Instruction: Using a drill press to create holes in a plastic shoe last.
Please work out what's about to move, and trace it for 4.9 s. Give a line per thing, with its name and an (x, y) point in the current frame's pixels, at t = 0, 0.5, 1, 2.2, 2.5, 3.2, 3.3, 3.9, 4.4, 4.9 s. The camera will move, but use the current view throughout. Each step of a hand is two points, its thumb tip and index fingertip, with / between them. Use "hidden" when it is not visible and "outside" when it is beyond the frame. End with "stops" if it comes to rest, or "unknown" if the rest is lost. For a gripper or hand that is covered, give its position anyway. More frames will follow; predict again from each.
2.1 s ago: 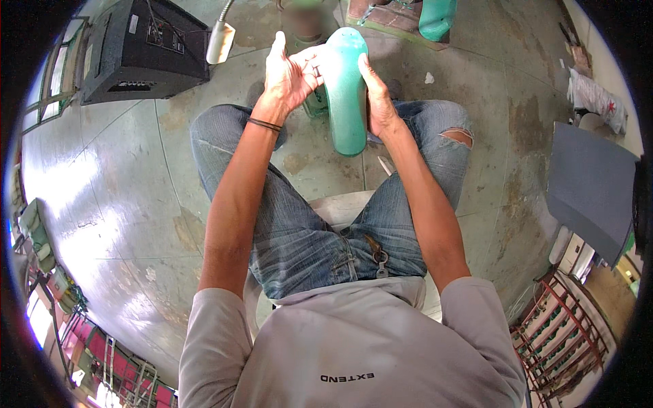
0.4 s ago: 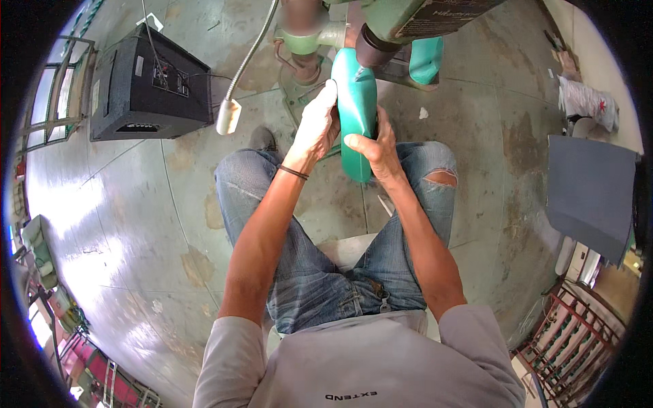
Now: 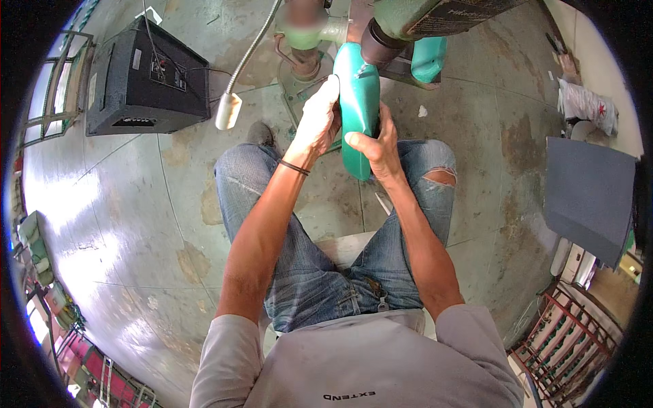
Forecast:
left hand: (330, 76)/(354, 82) (332, 75)/(350, 76) (332, 76)/(349, 76) (331, 78)/(347, 75) stops
right hand: (353, 137)/(367, 101) (353, 136)/(367, 95) (354, 132)/(362, 96) (356, 126)/(363, 92) (358, 123)/(361, 91) (357, 123)/(363, 88) (356, 123)/(363, 87) (356, 121)/(361, 92) stops

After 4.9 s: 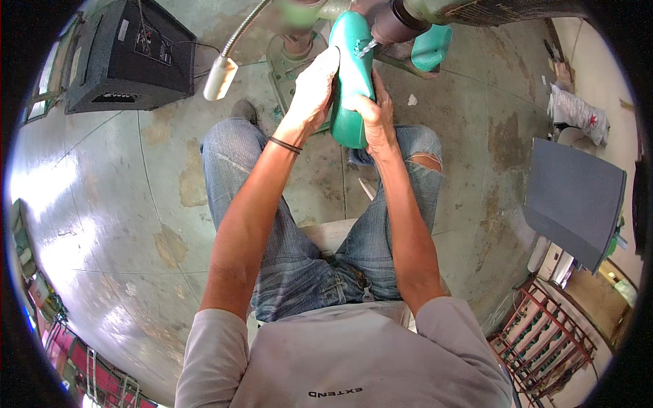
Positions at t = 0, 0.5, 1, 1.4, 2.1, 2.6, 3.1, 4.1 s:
green plastic shoe last: (352, 79) (350, 78) (352, 79) (353, 80) (351, 94) (338, 146) (334, 125) (323, 72)
left hand: (335, 53)/(344, 51) (330, 52)/(341, 50) (334, 52)/(342, 51) (334, 52)/(341, 50) (352, 77)/(343, 64) (305, 79)/(310, 88) (290, 78)/(299, 85) (275, 69)/(279, 66)
right hand: (353, 98)/(358, 69) (350, 97)/(356, 69) (353, 97)/(357, 70) (352, 98)/(356, 72) (348, 113)/(362, 85) (354, 129)/(324, 132) (360, 150)/(354, 139) (380, 65)/(366, 73)

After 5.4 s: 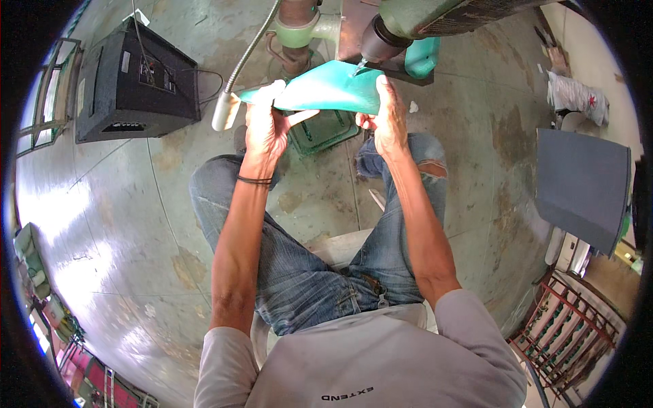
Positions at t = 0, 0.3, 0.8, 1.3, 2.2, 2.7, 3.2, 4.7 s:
green plastic shoe last: (322, 89) (322, 89) (322, 88) (323, 87) (326, 90) (327, 90) (328, 90) (368, 197)
left hand: (274, 85)/(282, 84) (274, 85)/(278, 86) (273, 84)/(278, 85) (268, 83)/(277, 83) (280, 81)/(285, 83) (278, 81)/(284, 82) (276, 82)/(284, 82) (355, 254)/(341, 219)
right hand: (385, 76)/(368, 82) (383, 76)/(365, 84) (383, 74)/(364, 82) (384, 74)/(366, 81) (388, 81)/(369, 92) (388, 80)/(369, 89) (391, 83)/(371, 91) (390, 173)/(372, 165)

